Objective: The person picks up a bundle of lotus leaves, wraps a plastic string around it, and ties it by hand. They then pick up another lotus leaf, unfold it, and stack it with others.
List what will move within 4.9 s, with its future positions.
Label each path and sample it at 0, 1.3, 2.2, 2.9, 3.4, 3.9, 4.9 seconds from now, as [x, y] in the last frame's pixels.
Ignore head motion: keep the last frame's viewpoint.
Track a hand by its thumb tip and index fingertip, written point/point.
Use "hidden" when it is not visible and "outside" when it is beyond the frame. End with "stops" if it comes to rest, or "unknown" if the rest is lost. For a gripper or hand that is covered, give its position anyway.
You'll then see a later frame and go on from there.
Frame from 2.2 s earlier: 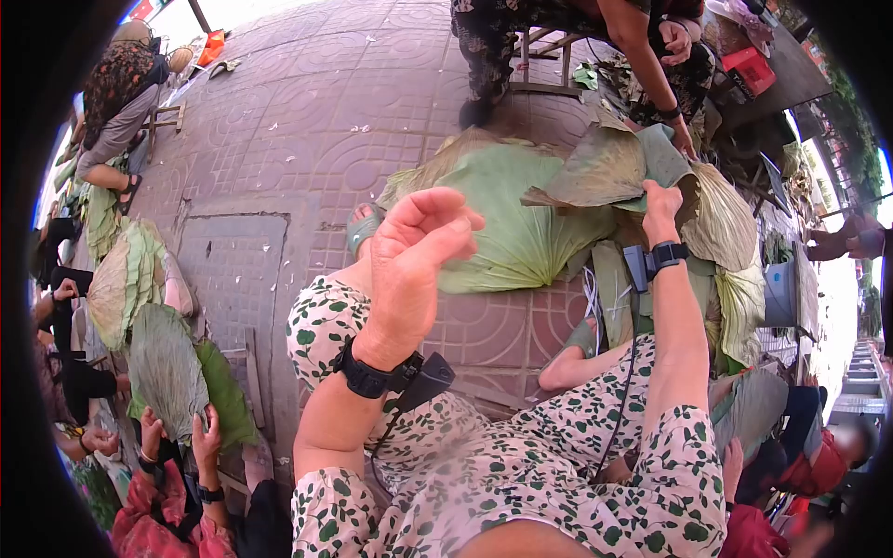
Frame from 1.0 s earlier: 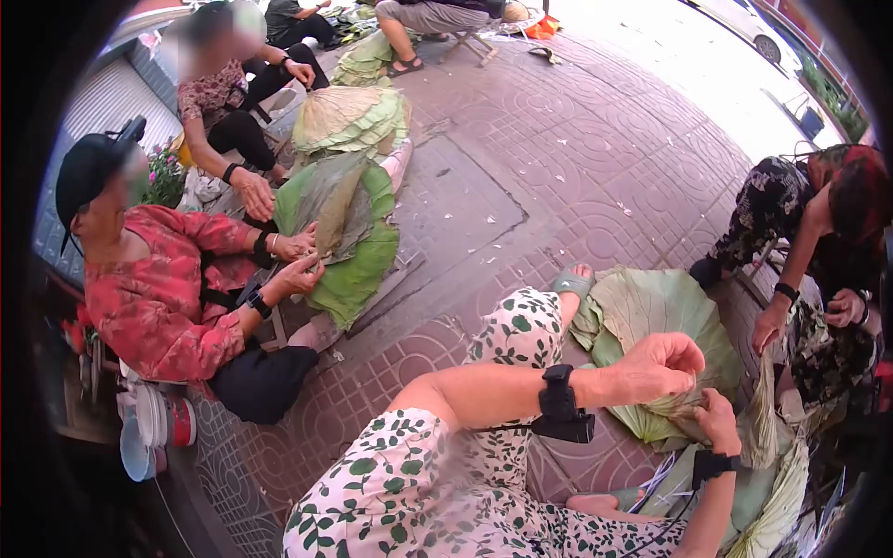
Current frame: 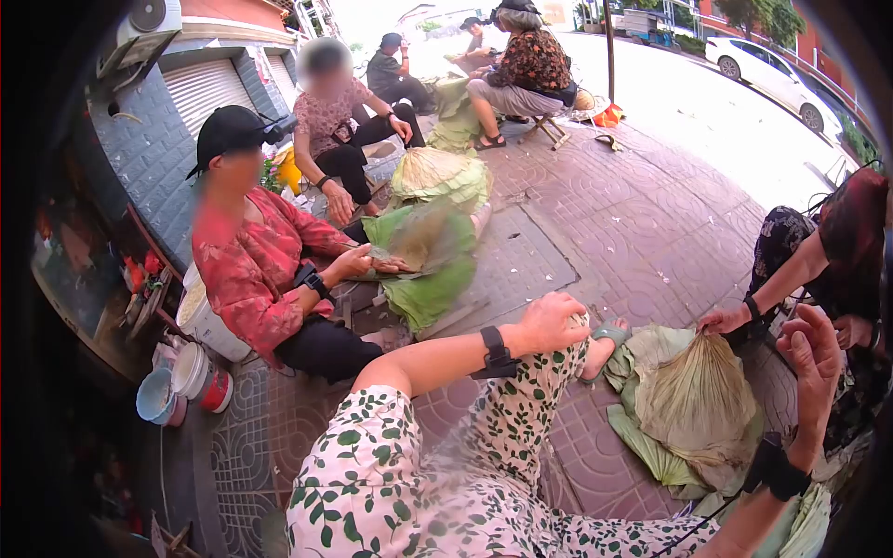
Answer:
left hand: [582, 334]/[582, 315] [708, 376]/[717, 368] [718, 412]/[723, 410] [704, 387]/[715, 361] [671, 392]/[689, 370] [660, 402]/[680, 387] [656, 398]/[674, 385]

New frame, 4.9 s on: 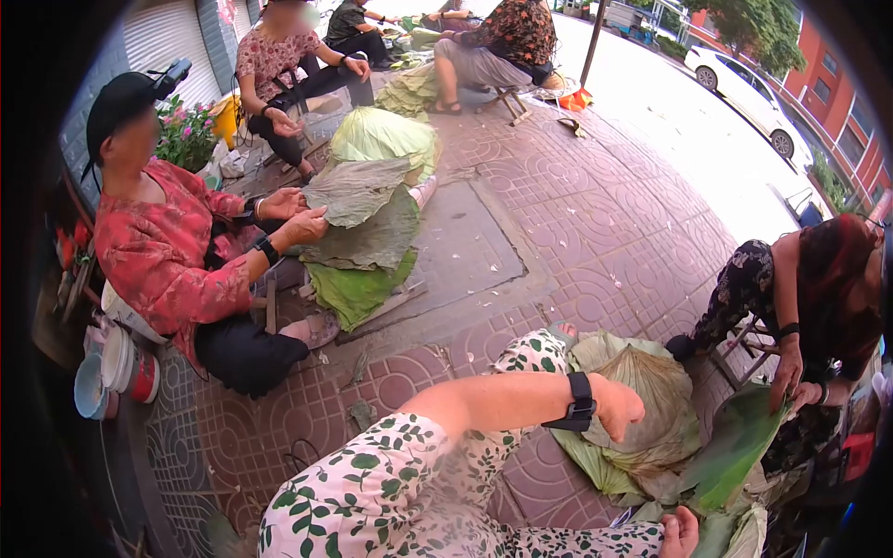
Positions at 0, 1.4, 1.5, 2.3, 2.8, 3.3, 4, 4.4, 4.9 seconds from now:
right hand: [672, 520]/[679, 508] [677, 523]/[684, 512] [677, 524]/[684, 512] [709, 517]/[719, 501] outside outside outside/[629, 549] outside unknown

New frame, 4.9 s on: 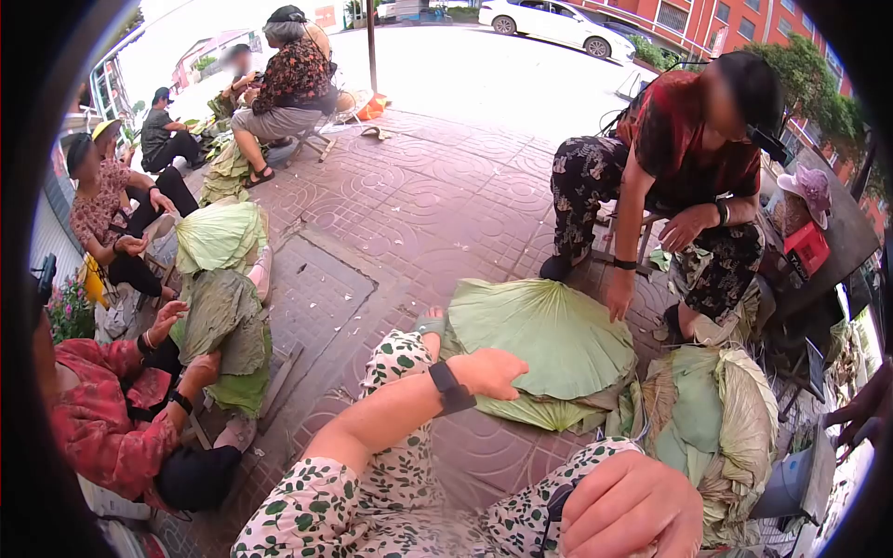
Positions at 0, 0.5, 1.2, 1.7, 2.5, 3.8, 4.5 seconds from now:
right hand: outside [662, 528]/[620, 507] [697, 544]/outside [653, 530]/[538, 541] [669, 537]/[563, 505] unknown

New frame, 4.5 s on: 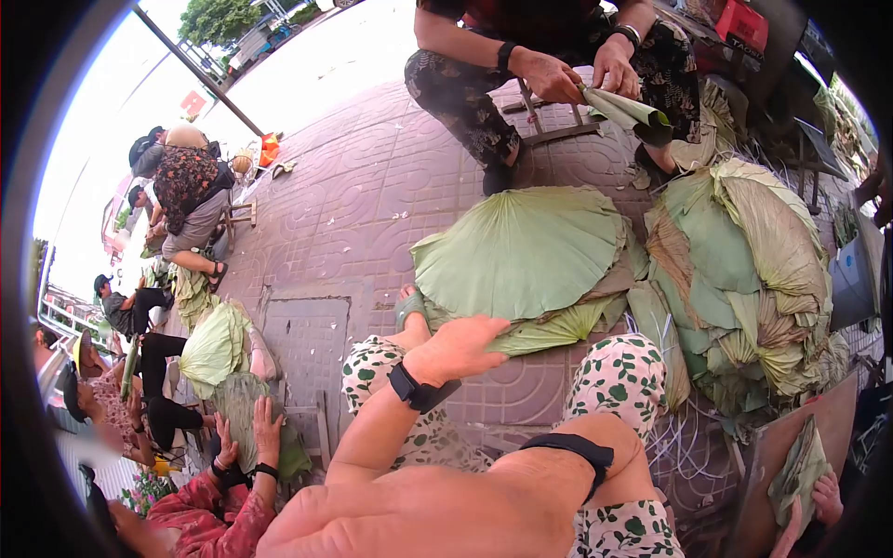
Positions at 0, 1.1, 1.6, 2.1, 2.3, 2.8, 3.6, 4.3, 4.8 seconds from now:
left hand: [500, 358]/[502, 325] [485, 357]/[486, 338] [488, 357]/[490, 337] [494, 358]/[497, 346] [495, 360]/[497, 341] [484, 358]/[485, 342] [484, 358]/[486, 338] [499, 362]/[507, 326] [503, 367]/[505, 337]
right hand: outside outside/[246, 527] [315, 550]/[269, 540] outside outside/[275, 555] [326, 541]/[277, 531] [325, 519]/[283, 510] [706, 305]/[702, 286] [674, 398]/[695, 391]

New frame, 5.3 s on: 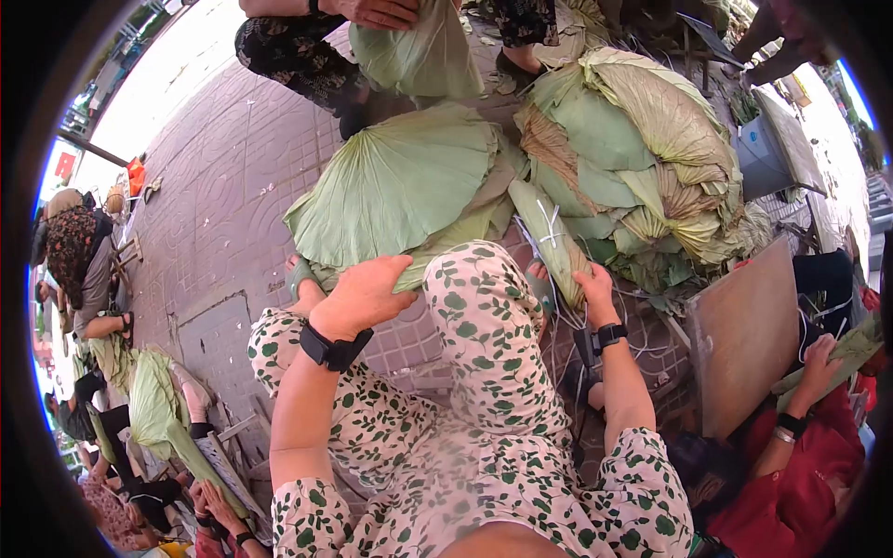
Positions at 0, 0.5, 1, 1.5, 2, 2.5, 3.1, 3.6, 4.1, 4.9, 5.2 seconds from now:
rolled lotus leaf bundle: [548, 240] [465, 170] [208, 253] [299, 204] [347, 191] [359, 192] [358, 198] [356, 203] [357, 195] [339, 207] [337, 205]
white plastic string: [550, 233] [483, 166] [201, 239] [312, 219] [355, 224] [363, 201] [349, 217] [365, 196] [362, 185] [351, 183] [353, 168]
left hand: [409, 297]/[407, 262] [405, 293]/[397, 244] [210, 262]/[236, 225] [314, 250]/[313, 222] [360, 253]/[352, 224] [368, 249]/[366, 218] [365, 247]/[363, 223] [362, 245]/[363, 221] [364, 245]/[359, 219] [351, 238]/[349, 216] [347, 240]/[347, 217]
right hand: [576, 274]/[578, 261] [581, 236]/[568, 196] [279, 277]/[285, 240] [314, 167]/[323, 167] [360, 157]/[375, 164] [400, 107]/[404, 117] [344, 184]/[360, 180] [378, 107]/[385, 120] [382, 100]/[388, 106] [358, 171]/[366, 157] [384, 143]/[394, 134]

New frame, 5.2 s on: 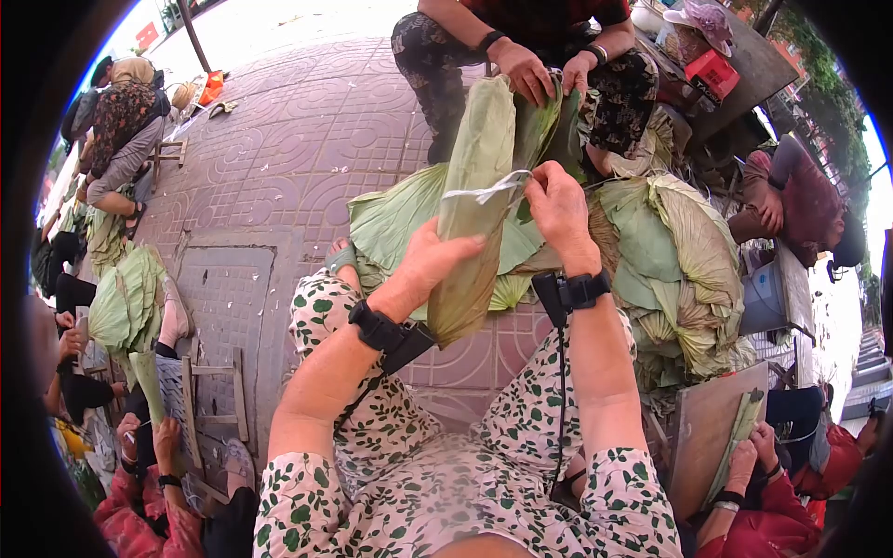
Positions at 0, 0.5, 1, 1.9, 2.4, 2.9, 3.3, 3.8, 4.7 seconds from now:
rolled lotus leaf bundle: [472, 209] [412, 191] [402, 198] [433, 205] [430, 186] [399, 165] [420, 143] [417, 140] [421, 147]
white plastic string: [494, 188] [529, 203] [623, 199] [584, 398] hidden hidden hidden hidden hidden
left hand: [479, 239]/[476, 222] [417, 193]/[433, 191] [403, 201]/[418, 198] [430, 213]/[444, 212] [427, 211]/[453, 208] [399, 189]/[424, 186] [396, 187]/[409, 182] [397, 192]/[419, 182] [389, 187]/[389, 184]
right hand: [529, 183]/[535, 180] [571, 176]/[576, 177] [647, 191]/[644, 194] [592, 400]/[600, 388] [676, 237]/[658, 210] [437, 237]/[424, 227] [459, 208]/[455, 192] [492, 192]/[482, 180] [484, 188]/[505, 158]

